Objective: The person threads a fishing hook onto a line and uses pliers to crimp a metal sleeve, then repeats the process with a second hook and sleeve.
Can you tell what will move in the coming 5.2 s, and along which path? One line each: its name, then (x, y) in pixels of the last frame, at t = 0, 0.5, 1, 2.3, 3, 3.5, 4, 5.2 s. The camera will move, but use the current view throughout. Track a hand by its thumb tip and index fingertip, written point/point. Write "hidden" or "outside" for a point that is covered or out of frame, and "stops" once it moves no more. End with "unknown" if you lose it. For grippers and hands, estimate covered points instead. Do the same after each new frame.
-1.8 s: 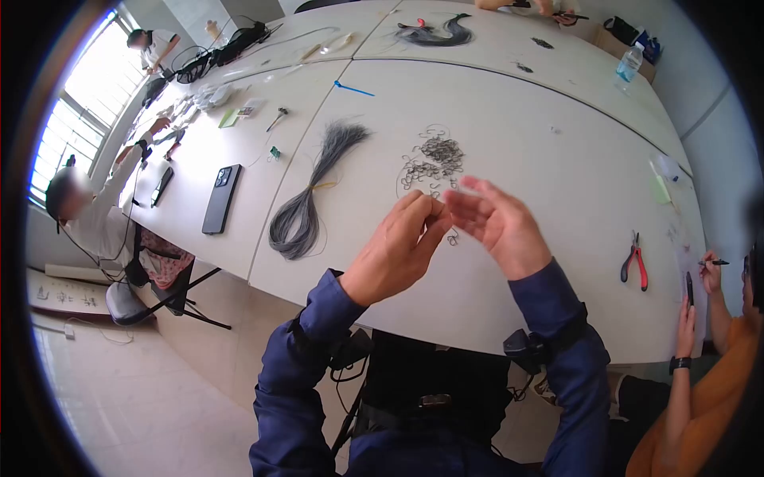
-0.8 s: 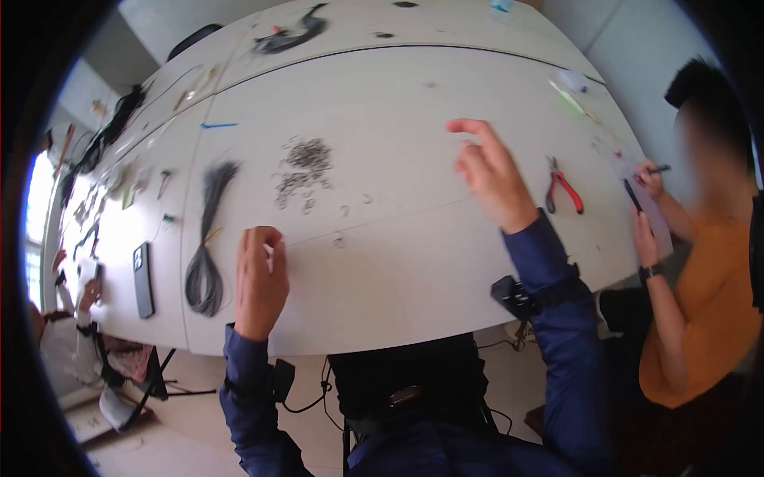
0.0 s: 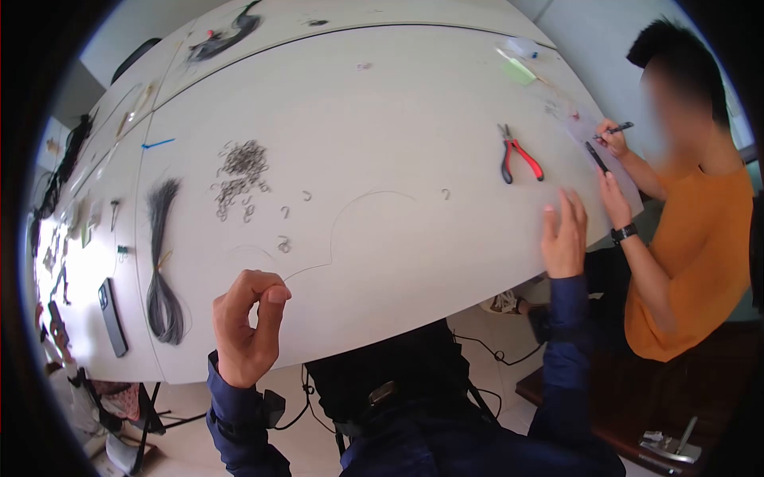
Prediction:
thin gray fishing line: (331, 244) (278, 268) (308, 229) (344, 292) (338, 299) (386, 225) (366, 238) (344, 282)
small metal fishing hook: (446, 193) hidden hidden hidden hidden hidden hidden (308, 166)
left hand: (278, 286)/(275, 295) (245, 293)/(252, 299) (273, 269)/(281, 264) (307, 245)/(300, 191) (286, 177)/(277, 139) (234, 173)/(204, 157) (269, 169)/(262, 142) (313, 175)/(312, 165)
right hand: (550, 209)/(561, 190) (389, 225)/(406, 178) (340, 224)/(363, 247) (373, 110)/(372, 124) (373, 117)/(372, 132) (496, 130)/(497, 131) (395, 98)/(396, 103) (322, 168)/(325, 179)

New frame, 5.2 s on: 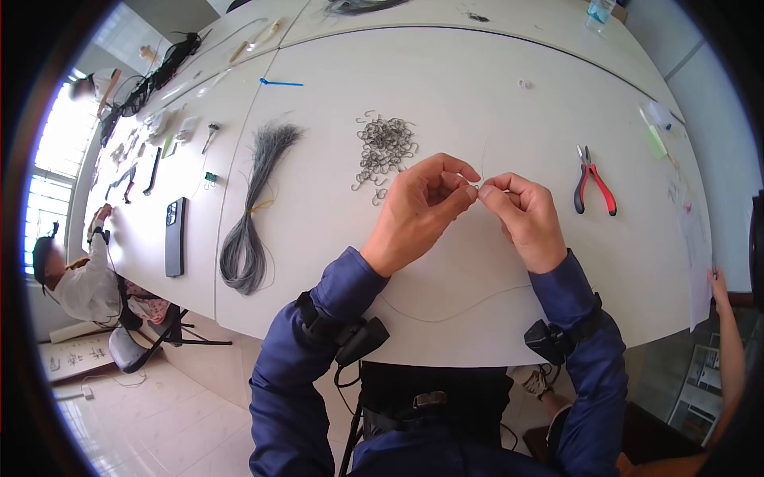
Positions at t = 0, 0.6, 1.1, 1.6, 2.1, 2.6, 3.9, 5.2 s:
thin gray fishing line: (466, 310) (467, 314) (464, 315) (459, 318) (439, 327) (459, 318) stops
left hand: (473, 192)/(472, 179) (466, 189)/(465, 183) (472, 186)/(474, 190) (463, 185)/(465, 192) (467, 192)/(467, 200) (469, 191)/(470, 197) (469, 189)/(471, 193) (473, 196)/(480, 188)

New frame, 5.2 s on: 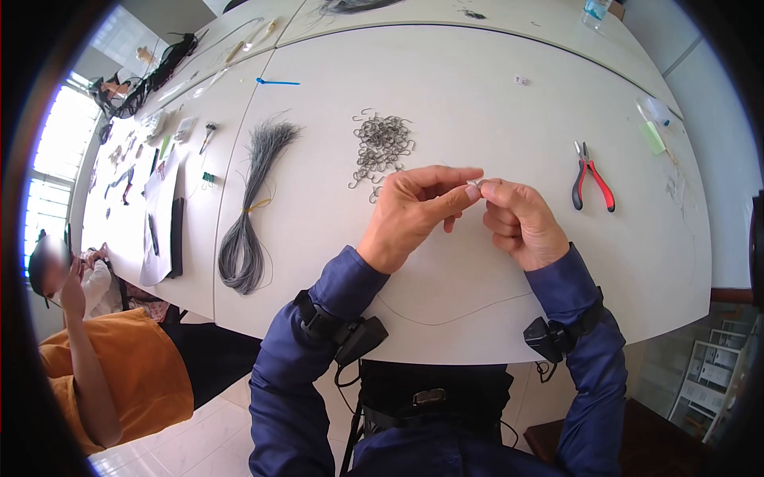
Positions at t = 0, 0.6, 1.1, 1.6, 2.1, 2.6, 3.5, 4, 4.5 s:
thin gray fishing line: (463, 316) (464, 316) (463, 316) (464, 318) (462, 318) (462, 319) (471, 161) (476, 183) (475, 195)
small metal fishing hook: (476, 184) hidden hidden (467, 183) hidden hidden hidden (474, 203) hidden
left hand: (470, 192)/(477, 184) (464, 178)/(472, 181) (464, 178)/(469, 186) (463, 186)/(456, 188) (470, 203)/(462, 207) (473, 195)/(469, 204) (472, 227)/(473, 226) (466, 213)/(462, 206) (468, 209)/(466, 203)
right hand: (488, 183)/(475, 196) (485, 178)/(477, 188) (475, 187)/(474, 203) (484, 187)/(482, 164) (482, 198)/(479, 194) (484, 190)/(482, 186) (515, 191)/(504, 188) (494, 197)/(482, 160) (484, 198)/(479, 190)

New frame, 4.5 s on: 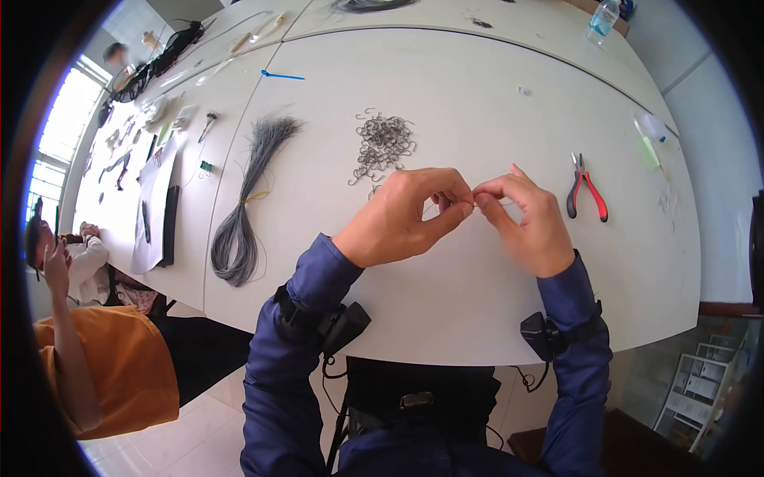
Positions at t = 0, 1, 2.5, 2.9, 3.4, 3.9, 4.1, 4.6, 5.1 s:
thin gray fishing line: (474, 198) (474, 205) (487, 178) (489, 175) (487, 173) (490, 171) stops
right hand: (483, 202)/(478, 194) (480, 199)/(478, 196) (485, 192)/(485, 194) (480, 197)/(483, 200) (475, 196)/(477, 201) (472, 203)/(475, 211) (474, 199)/(475, 208) stops

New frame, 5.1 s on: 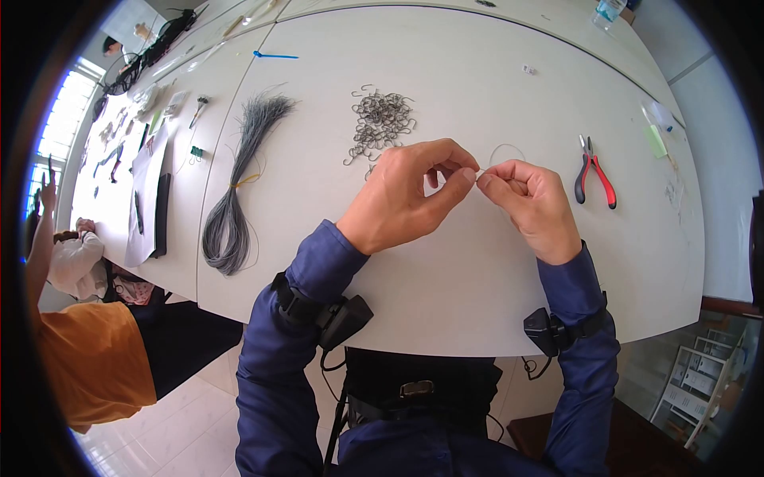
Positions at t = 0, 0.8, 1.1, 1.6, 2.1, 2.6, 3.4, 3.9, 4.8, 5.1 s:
small metal fishing hook: hidden (475, 170) hidden hidden hidden hidden (495, 190) hidden hidden hidden
left hand: (471, 182)/(467, 171) (467, 172)/(464, 172) (471, 172)/(468, 176) (470, 184)/(465, 180) (471, 173)/(469, 168) (474, 191)/(473, 186) (479, 194)/(474, 190) (462, 165)/(460, 160) (476, 175)/(475, 166) (480, 176)/(478, 165)
right hand: (482, 180)/(481, 186) (499, 166)/(492, 175) (493, 165)/(487, 170) (491, 174)/(495, 171) (484, 174)/(486, 176) (496, 175)/(499, 177) (500, 172)/(501, 175) (479, 185)/(480, 185) (496, 168)/(488, 179) (497, 166)/(490, 177)

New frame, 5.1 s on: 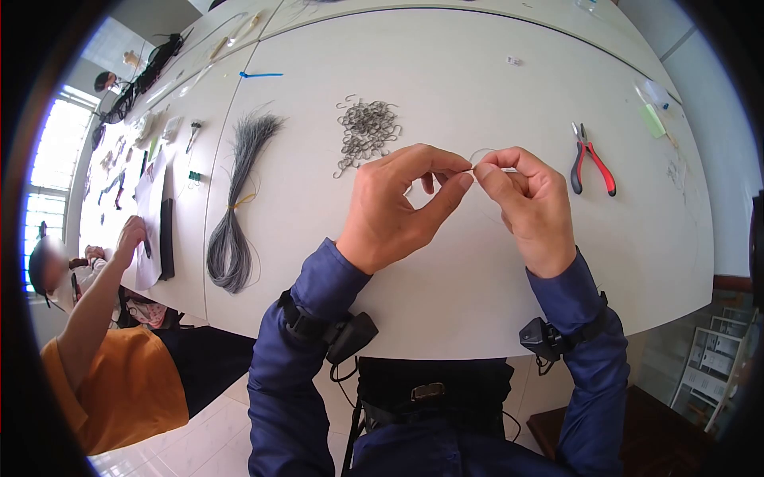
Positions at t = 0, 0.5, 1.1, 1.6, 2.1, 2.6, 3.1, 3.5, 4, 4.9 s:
thin gray fishing line: (480, 151) (486, 149) (489, 151) (484, 151) (477, 158) (476, 159) (478, 159) (479, 163) (476, 169) (483, 168)
small metal fishing hook: hidden (455, 156) (467, 169) (465, 170) (462, 167) (461, 171) (462, 173) (466, 172) (455, 164) (435, 151)
left hand: (463, 178)/(461, 167) (444, 160)/(437, 160) (455, 174)/(450, 175) (454, 174)/(447, 173) (451, 173)/(444, 171) (451, 176)/(445, 175) (452, 178)/(445, 176) (455, 178)/(447, 180) (450, 162)/(456, 167) (423, 148)/(424, 161)
right hand: (480, 166)/(476, 178) (464, 187)/(471, 184) (475, 184)/(483, 184) (477, 185)/(481, 185) (471, 189)/(475, 186) (469, 190)/(472, 184) (470, 190)/(474, 187) (469, 181)/(472, 186) (434, 219)/(438, 224) (569, 166)/(595, 146)

